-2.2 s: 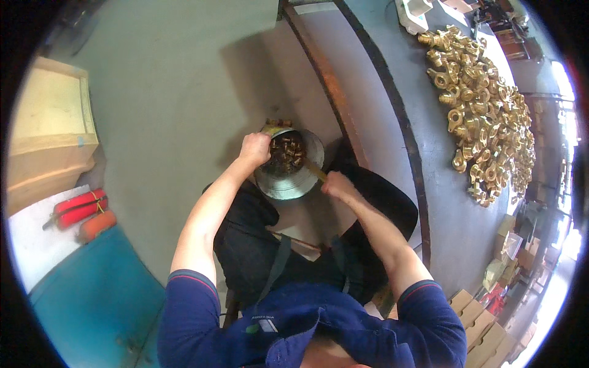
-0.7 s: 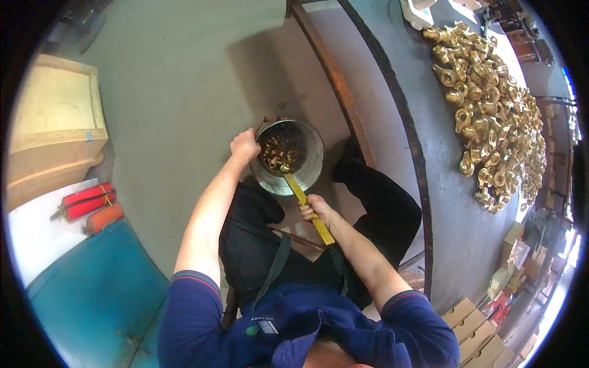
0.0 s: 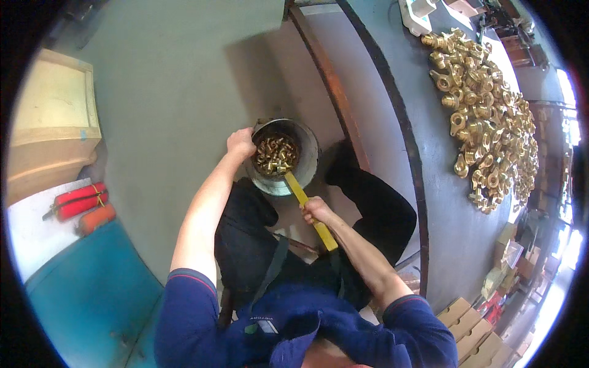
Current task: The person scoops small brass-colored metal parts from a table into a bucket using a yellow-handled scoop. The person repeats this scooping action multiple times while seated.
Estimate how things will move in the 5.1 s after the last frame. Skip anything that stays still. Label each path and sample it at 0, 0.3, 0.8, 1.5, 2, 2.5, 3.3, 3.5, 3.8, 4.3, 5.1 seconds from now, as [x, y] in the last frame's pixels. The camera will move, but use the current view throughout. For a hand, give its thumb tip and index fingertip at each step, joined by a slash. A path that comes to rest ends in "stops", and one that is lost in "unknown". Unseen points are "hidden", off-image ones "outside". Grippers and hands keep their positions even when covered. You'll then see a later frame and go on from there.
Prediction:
metal bucket: [282, 156] [285, 158] [291, 160] [293, 167] [295, 165] [294, 166] [287, 164] stops
yellow-handled strainer scoop: [293, 181] [301, 181] [300, 188] [315, 176] [301, 187] [307, 183] [292, 186] [295, 184] [294, 188] [313, 174] [304, 182]
bunch of small brass fittings: [275, 154] [280, 152] [285, 155] [291, 157] [284, 164] [291, 156] [282, 158] [281, 154] [279, 157] [285, 153] [279, 158]
left hand: [251, 146]/[253, 137] [254, 144]/[257, 136] [263, 147]/[263, 137] [269, 150]/[271, 144] [270, 151]/[272, 144] [271, 149]/[273, 141] [261, 145]/[266, 136] [261, 144]/[264, 134] [258, 143]/[262, 132] [260, 146]/[265, 139] [260, 146]/[261, 139]
right hand: [304, 210]/[303, 211] [309, 198]/[312, 201] [304, 210]/[304, 211] [327, 194]/[330, 194] [318, 203]/[321, 205] [319, 202]/[322, 205] [300, 210]/[297, 209] [303, 205]/[301, 204] [304, 215]/[302, 213] [324, 194]/[327, 197] [318, 199]/[317, 201]

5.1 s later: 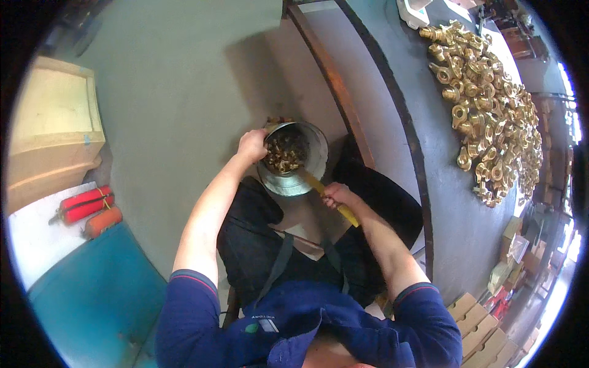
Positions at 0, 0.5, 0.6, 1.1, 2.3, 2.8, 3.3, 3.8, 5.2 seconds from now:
metal bucket: [293, 159] [293, 158] [293, 159] [297, 157] [278, 154] [272, 148] [254, 152] [233, 164] [233, 164]
yellow-handled strainer scoop: [309, 178] [309, 182] [310, 180] [317, 179] [301, 179] [294, 177] [288, 172] [288, 176] [291, 183]
bunch of small brass fittings: [283, 155] [289, 154] [290, 153] [294, 148] [279, 158] [278, 152] [276, 147] [271, 153] [272, 144]
left hand: [264, 144]/[265, 137] [264, 141]/[267, 134] [264, 142]/[267, 135] [270, 139]/[272, 132] [263, 138]/[263, 130] [254, 130]/[255, 124] [246, 143]/[247, 136] [273, 170]/[273, 167] [307, 172]/[308, 173]
right hand: [323, 195]/[322, 198] [321, 204]/[322, 205] [319, 199]/[321, 201] [320, 201]/[322, 203] [324, 193]/[318, 195] [310, 190]/[305, 191] [297, 182]/[294, 182] [303, 175]/[299, 180] [287, 207]/[289, 207]

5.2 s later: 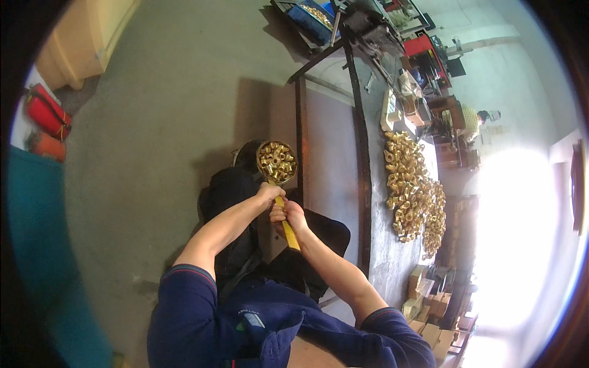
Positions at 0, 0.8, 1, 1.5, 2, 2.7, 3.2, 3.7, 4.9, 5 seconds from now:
bunch of small brass fittings: [277, 161] [287, 156] stops
left hand: [283, 193]/[283, 194] [292, 191]/[294, 193] stops

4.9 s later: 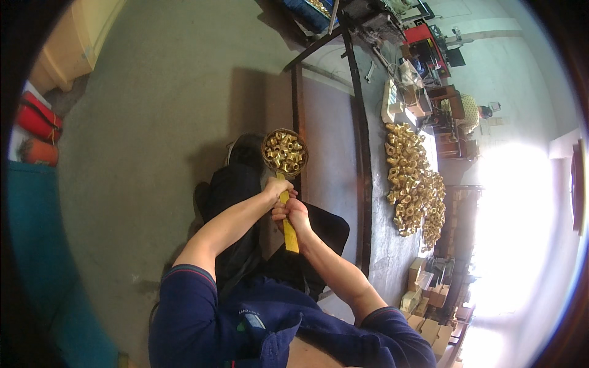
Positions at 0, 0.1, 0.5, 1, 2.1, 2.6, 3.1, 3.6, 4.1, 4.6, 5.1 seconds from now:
left hand: [292, 187]/[294, 190] [292, 187]/[293, 190] [291, 187]/[292, 189] [292, 187]/[294, 190] [292, 189]/[294, 191] [292, 188]/[293, 191] [292, 188]/[292, 191] [292, 188]/[293, 190] [291, 190]/[291, 195] [274, 183]/[276, 189] [273, 178]/[273, 183]
right hand: [284, 202]/[284, 199] [284, 202]/[284, 198] [284, 203]/[284, 201] [284, 203]/[285, 197] [283, 202]/[284, 200] [283, 201]/[284, 200] [284, 200]/[284, 198] [282, 208]/[281, 205] [283, 210]/[280, 208] [275, 195]/[269, 192] [279, 196]/[274, 195]

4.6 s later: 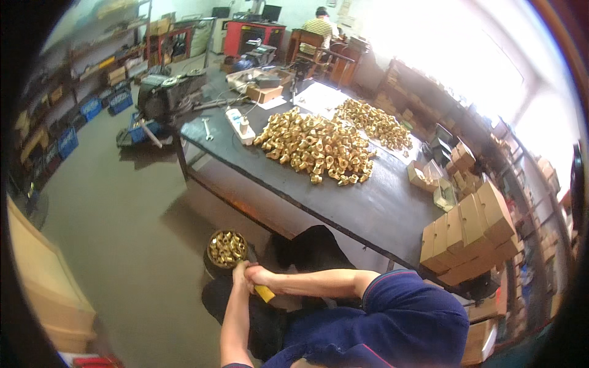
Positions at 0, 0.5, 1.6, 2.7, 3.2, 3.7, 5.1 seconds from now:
yellow-handled strainer scoop: [245, 270] [243, 268] [252, 262] [244, 265] [239, 256] [239, 229] [365, 71]
bunch of small brass fittings: [227, 248] [227, 250] [230, 248] [215, 255] [211, 240] [213, 208] [353, 65]
left hand: [246, 262]/[252, 263] [240, 261]/[245, 263] [218, 297]/[221, 292] [220, 298]/[219, 297] [222, 300]/[222, 298] [216, 357]/[218, 354] [199, 306]/[200, 304]
right hand: [245, 274]/[240, 276] [246, 272]/[242, 276] [257, 272]/[259, 269] [260, 267]/[259, 271] [255, 268]/[258, 272] [244, 249]/[252, 249] [374, 77]/[373, 78]

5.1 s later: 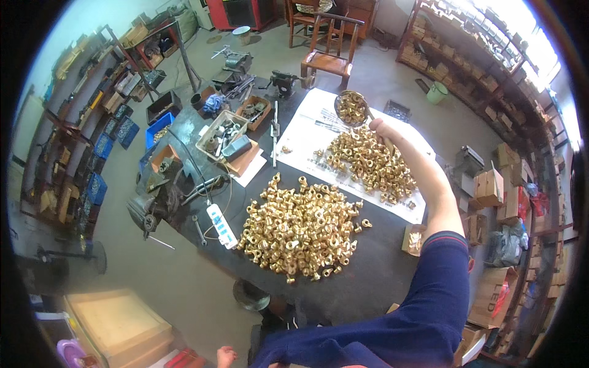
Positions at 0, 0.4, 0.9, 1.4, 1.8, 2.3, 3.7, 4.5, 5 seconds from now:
yellow-handled strainer scoop: [370, 119] [354, 127] [361, 141] [363, 139] [363, 138] [364, 139] [360, 127] [369, 126] [384, 132]
bunch of small brass fittings: [352, 108] [339, 129] [349, 134] [349, 134] hidden hidden hidden hidden hidden
left hand: [230, 347]/[231, 343] [231, 347]/[231, 342] [233, 339]/[234, 334] [233, 336]/[233, 331] [236, 337]/[236, 333] stops
right hand: [383, 128]/[381, 132] [364, 140]/[367, 139] [362, 169]/[369, 165] [360, 163]/[365, 164] [359, 166]/[366, 165] [357, 163]/[362, 163] [357, 143]/[361, 141] [364, 147]/[369, 145] [377, 147]/[379, 148]

